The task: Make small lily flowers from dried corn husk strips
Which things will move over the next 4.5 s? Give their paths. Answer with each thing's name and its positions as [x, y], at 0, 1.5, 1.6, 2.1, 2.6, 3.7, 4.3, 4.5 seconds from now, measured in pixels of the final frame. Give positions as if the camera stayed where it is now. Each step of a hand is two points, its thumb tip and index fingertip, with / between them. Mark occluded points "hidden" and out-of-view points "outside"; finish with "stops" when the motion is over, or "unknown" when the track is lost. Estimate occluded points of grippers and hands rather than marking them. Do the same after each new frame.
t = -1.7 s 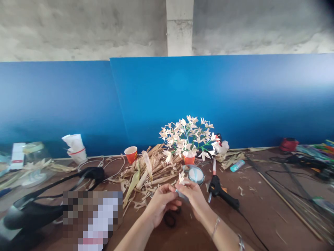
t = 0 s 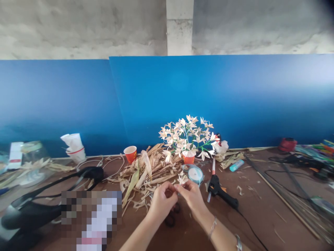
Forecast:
light blue ribbon: [176, 191] [176, 188] [175, 185] [176, 190] [176, 191] [185, 191] stops
left hand: [177, 193]/[174, 195] [176, 189]/[174, 193] [174, 186]/[173, 191] [176, 189]/[172, 193] [173, 196]/[173, 195] [177, 191]/[175, 186] [175, 192]/[173, 193] [175, 194]/[173, 195]

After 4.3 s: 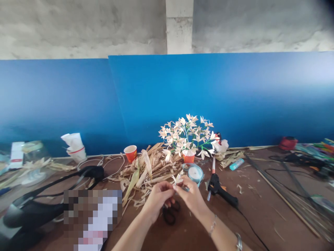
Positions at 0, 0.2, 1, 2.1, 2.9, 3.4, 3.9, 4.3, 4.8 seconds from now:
corn husk lily sprig on a thin stem: [177, 181] [177, 182] [178, 182] [175, 181] [173, 177] [175, 177] [171, 177] [173, 182] [175, 180]
light blue ribbon: [186, 189] [186, 190] [186, 189] [177, 194] [174, 187] [174, 185] [175, 186] [175, 189] [176, 193]
right hand: [176, 185]/[177, 190] [176, 187]/[177, 191] [177, 186]/[182, 190] [174, 186]/[177, 191] [177, 184]/[175, 187] [176, 184]/[173, 187] [180, 194]/[172, 184] [176, 191]/[171, 192] [175, 190]/[173, 192]

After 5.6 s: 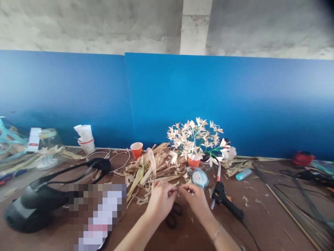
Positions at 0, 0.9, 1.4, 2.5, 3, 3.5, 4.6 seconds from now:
corn husk lily sprig on a thin stem: [177, 188] [177, 188] [177, 188] [169, 201] [170, 203] stops
light blue ribbon: [178, 192] [179, 193] [179, 195] [178, 189] [187, 194] [185, 194] [178, 189]
black hot glue gun: [222, 197] [222, 197] [222, 197] [222, 197] [221, 197] [203, 193] [191, 197]
right hand: [180, 188]/[179, 193] [180, 189]/[178, 193] [178, 189]/[176, 193] [179, 195]/[179, 202] [235, 214]/[231, 195] [202, 197]/[205, 199] [194, 201]/[196, 205]

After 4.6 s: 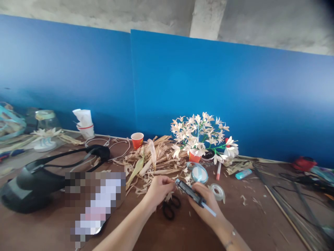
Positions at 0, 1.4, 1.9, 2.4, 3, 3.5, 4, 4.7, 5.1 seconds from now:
corn husk lily sprig on a thin stem: [169, 197] [169, 197] [169, 197] [168, 196] [168, 195] [170, 196] [174, 185] [180, 185] [183, 187]
light blue ribbon: [177, 183] [177, 183] [177, 183] [185, 188] [185, 187] [182, 185] [179, 184] [184, 191] [187, 192]
black hot glue gun: [190, 192] [190, 193] [191, 193] [206, 186] [221, 198] [223, 199] stops
left hand: [176, 184]/[176, 188] [176, 184]/[176, 187] [176, 185]/[176, 188] [173, 185]/[173, 187] [175, 183]/[175, 187] [176, 183]/[177, 186] [173, 185]/[175, 187] [179, 190]/[178, 198] [179, 190]/[181, 195]
right hand: [193, 195]/[195, 200] [193, 196]/[195, 200] [193, 196]/[194, 201] [203, 189]/[203, 192] [231, 211]/[226, 197] [185, 193]/[186, 174] [186, 193]/[180, 189] [183, 184]/[186, 189] [183, 189]/[188, 195]

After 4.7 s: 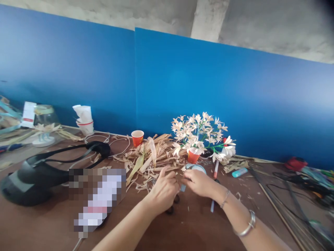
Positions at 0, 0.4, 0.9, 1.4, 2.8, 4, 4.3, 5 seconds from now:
light blue ribbon: [183, 188] [186, 188] [186, 185] [183, 184] [179, 184] [182, 186] [182, 186] [181, 179]
left hand: [178, 186]/[177, 193] [179, 186]/[181, 191] [180, 180]/[184, 182] [175, 176]/[178, 178] [175, 180]/[177, 182] stops
right hand: [182, 180]/[185, 185] [182, 185]/[187, 191] [182, 186]/[186, 193] [181, 180]/[179, 180] [180, 180]/[179, 183] [182, 179]/[181, 182] stops

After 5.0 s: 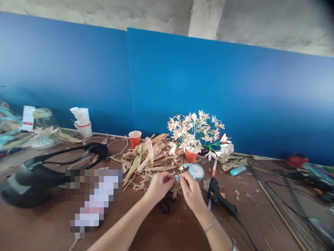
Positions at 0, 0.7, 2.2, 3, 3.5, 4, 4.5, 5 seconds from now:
corn husk lily sprig on a thin stem: [174, 187] [165, 181] [170, 182] [168, 185] stops
light blue ribbon: [177, 178] [176, 179] [176, 172] stops
black-handled scissors: [166, 202] [163, 200] [176, 185] stops
left hand: [174, 180]/[174, 182] [167, 170]/[165, 173] [168, 171]/[166, 174] [170, 173]/[169, 176] [170, 173]/[169, 177] stops
right hand: [181, 177]/[177, 179] [171, 204]/[165, 195] [173, 191]/[171, 181] [173, 192]/[170, 180] [172, 192]/[170, 182] [173, 192]/[170, 186] [172, 192]/[171, 182] [173, 192]/[171, 180]

